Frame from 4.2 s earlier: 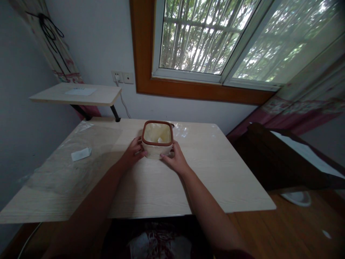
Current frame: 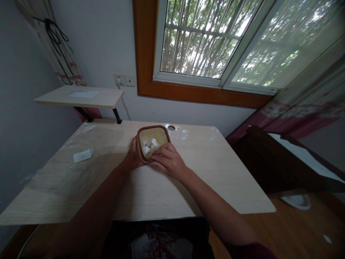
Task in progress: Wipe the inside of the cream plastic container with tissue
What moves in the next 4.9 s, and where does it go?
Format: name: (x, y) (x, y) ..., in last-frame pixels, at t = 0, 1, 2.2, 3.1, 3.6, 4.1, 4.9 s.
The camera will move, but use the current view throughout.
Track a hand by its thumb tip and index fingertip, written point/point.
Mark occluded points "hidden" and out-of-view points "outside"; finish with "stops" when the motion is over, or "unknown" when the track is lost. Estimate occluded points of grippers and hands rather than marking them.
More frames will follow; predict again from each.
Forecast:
brown square rim ring: (154, 143) (172, 132) (197, 144) stops
right hand: (151, 164)/(148, 159) (173, 150)/(171, 147) (194, 153)/(193, 151) (193, 155)/(193, 152) (193, 153)/(193, 146) (174, 156)/(176, 141) (163, 161)/(165, 147)

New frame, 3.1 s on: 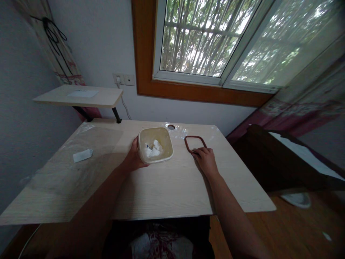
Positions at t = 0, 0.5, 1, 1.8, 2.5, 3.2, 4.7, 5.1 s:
clear plastic liner bag with tissues: (154, 147) (155, 147) (155, 147) (155, 143) (156, 140) (157, 140) (156, 139) (156, 137)
left hand: (150, 164)/(139, 136) (151, 165)/(140, 135) (151, 165)/(139, 136) (151, 161)/(140, 135) (140, 150)/(139, 132) (141, 148)/(142, 148) (140, 145)/(141, 145) (138, 138)/(136, 137)
right hand: (193, 154)/(193, 151) (193, 152)/(193, 145) (174, 156)/(176, 140) (164, 160)/(165, 147) (171, 154)/(170, 149) (171, 153)/(169, 151) (172, 148)/(171, 146) (179, 140)/(178, 139)

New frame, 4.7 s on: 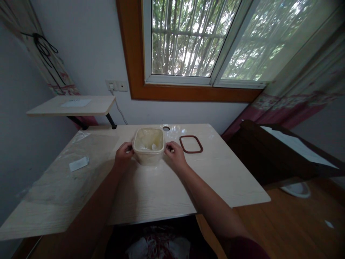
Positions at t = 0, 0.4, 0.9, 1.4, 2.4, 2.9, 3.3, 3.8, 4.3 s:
left hand: (134, 149)/(135, 149) (131, 143)/(129, 142) (130, 141)/(129, 140) (135, 141)/(135, 140) (132, 132)/(132, 127) (134, 126)/(138, 129) (140, 131)/(142, 129) (138, 128)/(141, 122) (136, 131)/(133, 127)
right hand: (165, 149)/(164, 148) (170, 141)/(169, 141) (171, 141)/(170, 141) (165, 135)/(164, 133) (167, 128)/(170, 119) (160, 124)/(159, 128) (159, 126)/(159, 121) (163, 123)/(162, 119) (163, 126)/(166, 123)

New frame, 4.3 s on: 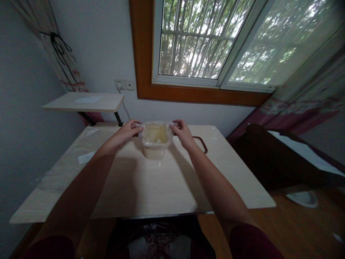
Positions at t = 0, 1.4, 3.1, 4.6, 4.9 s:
clear plastic liner bag with tissues: (156, 134) (156, 134) (153, 133) (148, 133) (149, 134)
left hand: (144, 128)/(141, 124) (144, 138)/(140, 123) (143, 125)/(144, 124) (147, 128)/(143, 119) (149, 131)/(147, 126)
right hand: (170, 125)/(173, 123) (172, 135)/(176, 129) (162, 128)/(159, 127) (149, 141)/(144, 139) (156, 140)/(147, 140)

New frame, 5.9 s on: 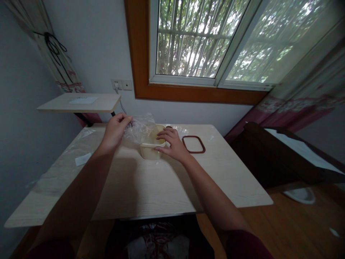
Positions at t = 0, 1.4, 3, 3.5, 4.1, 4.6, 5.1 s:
cream plastic container: (153, 143) (153, 143) hidden (171, 134) stops
clear plastic liner bag with tissues: (141, 131) (137, 130) hidden (116, 134) (135, 143) (138, 145) (146, 147)
left hand: (132, 118)/(130, 123) (122, 117)/(122, 121) unknown
right hand: (155, 150)/(157, 140) (155, 157)/(168, 131) unknown

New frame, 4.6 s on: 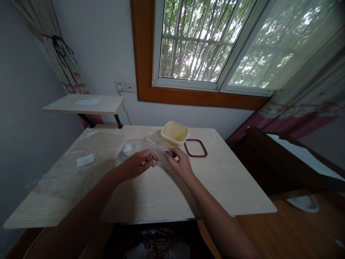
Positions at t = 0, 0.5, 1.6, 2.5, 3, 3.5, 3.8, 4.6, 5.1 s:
clear plastic liner bag with tissues: (141, 147) (148, 149) (145, 149) (143, 155) (146, 158) (144, 160) (144, 160) (141, 157) (138, 154)
left hand: (152, 162)/(156, 161) (132, 163)/(134, 157) (139, 143)/(142, 135) (139, 150)/(142, 144) (140, 151)/(143, 144) (151, 154)/(152, 151) (148, 151)/(149, 152) (148, 183)/(159, 161) (151, 172)/(165, 157)
right hand: (166, 155)/(167, 153) (172, 154)/(171, 156) (163, 159)/(165, 145) (161, 155)/(160, 155) (173, 159)/(172, 160) (164, 160)/(169, 146) (168, 157)/(167, 157) (172, 169)/(170, 169) (168, 166)/(168, 163)

